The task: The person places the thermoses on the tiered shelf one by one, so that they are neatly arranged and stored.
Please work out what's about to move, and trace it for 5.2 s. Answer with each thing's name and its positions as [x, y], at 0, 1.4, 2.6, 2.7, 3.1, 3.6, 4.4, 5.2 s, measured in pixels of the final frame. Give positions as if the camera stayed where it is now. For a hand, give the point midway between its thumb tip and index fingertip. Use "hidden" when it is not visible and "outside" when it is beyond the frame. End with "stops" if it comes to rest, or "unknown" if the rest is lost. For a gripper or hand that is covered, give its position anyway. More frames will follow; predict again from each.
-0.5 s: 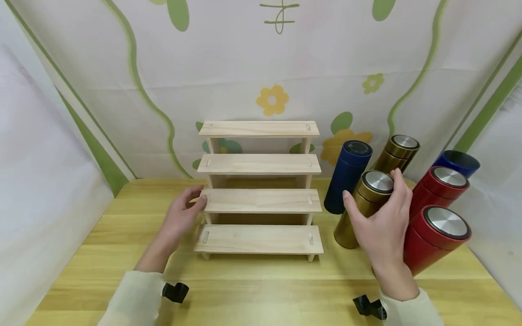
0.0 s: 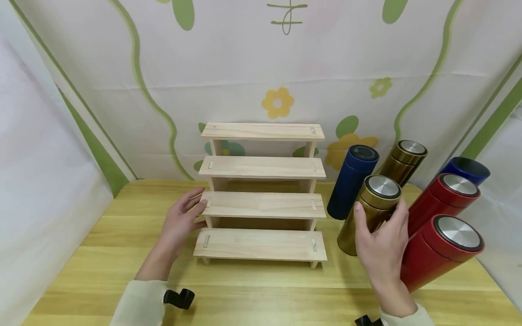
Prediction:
gold thermos with silver top: [367, 216] [368, 215] [363, 215] [362, 215] [358, 208] [371, 201] [364, 210] [347, 184]
right hand: [380, 197] [369, 213] [352, 221] [349, 221] [347, 215] [355, 211] [349, 221] [330, 196]

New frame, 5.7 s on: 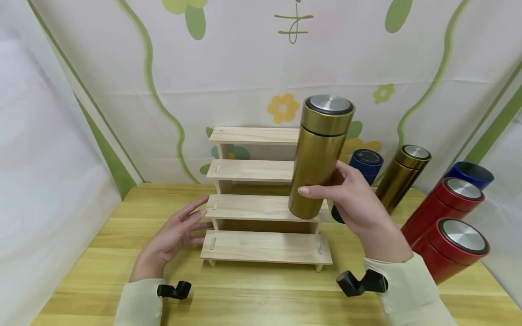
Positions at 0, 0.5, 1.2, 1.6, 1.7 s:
gold thermos with silver top: [319, 158] [283, 136] [263, 119] [257, 108] [258, 107]
right hand: [303, 176] [273, 155] [253, 137] [249, 125] [248, 124]

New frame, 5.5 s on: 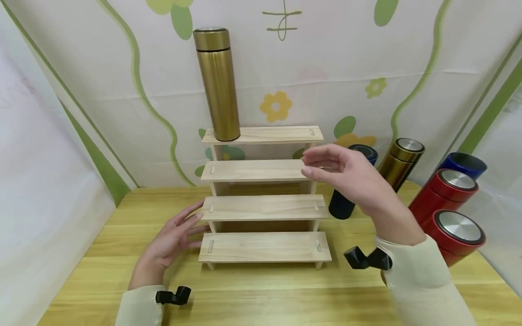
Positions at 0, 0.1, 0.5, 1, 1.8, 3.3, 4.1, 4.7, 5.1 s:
red thermos with silver top: [436, 247] [436, 247] [436, 247] [436, 247] [436, 247] [432, 253] [429, 244] [427, 238] [430, 232]
right hand: [304, 164] [313, 170] [363, 186] [443, 190] [451, 200] [409, 263] unknown

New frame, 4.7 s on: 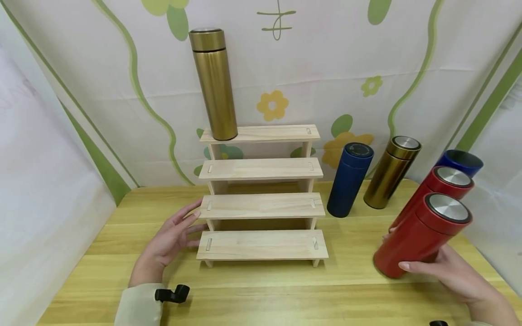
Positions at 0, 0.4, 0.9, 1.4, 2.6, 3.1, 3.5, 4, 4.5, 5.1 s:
red thermos with silver top: [422, 235] [424, 229] [424, 220] [405, 193] [319, 143] [281, 131] [257, 124] [235, 118] [217, 122] [211, 125]
right hand: [403, 245] [406, 237] [404, 230] [383, 207] [302, 164] [268, 153] [246, 144] [226, 137] [210, 138] [209, 142]

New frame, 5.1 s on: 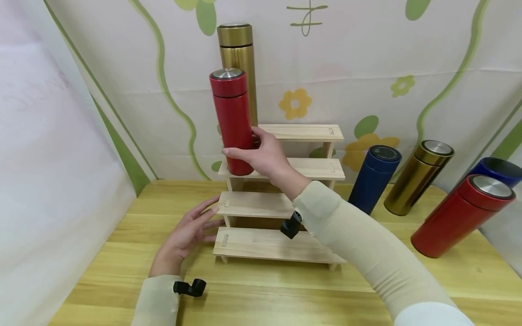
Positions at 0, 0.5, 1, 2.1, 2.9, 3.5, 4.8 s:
right hand: [231, 139] [235, 143] [235, 144] [235, 144] [288, 141] [388, 165] [370, 193]

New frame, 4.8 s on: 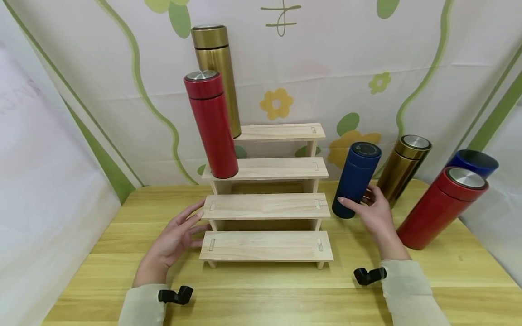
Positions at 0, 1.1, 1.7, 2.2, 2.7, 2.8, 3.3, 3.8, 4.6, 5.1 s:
matte navy blue thermos: [356, 180] [356, 180] [359, 178] [368, 168] [373, 160] [374, 159] [375, 158] [375, 155] [355, 151] [333, 150]
right hand: [355, 189] [350, 186] [353, 184] [358, 173] [360, 168] [360, 167] [360, 166] [358, 166] [338, 164] [318, 164]

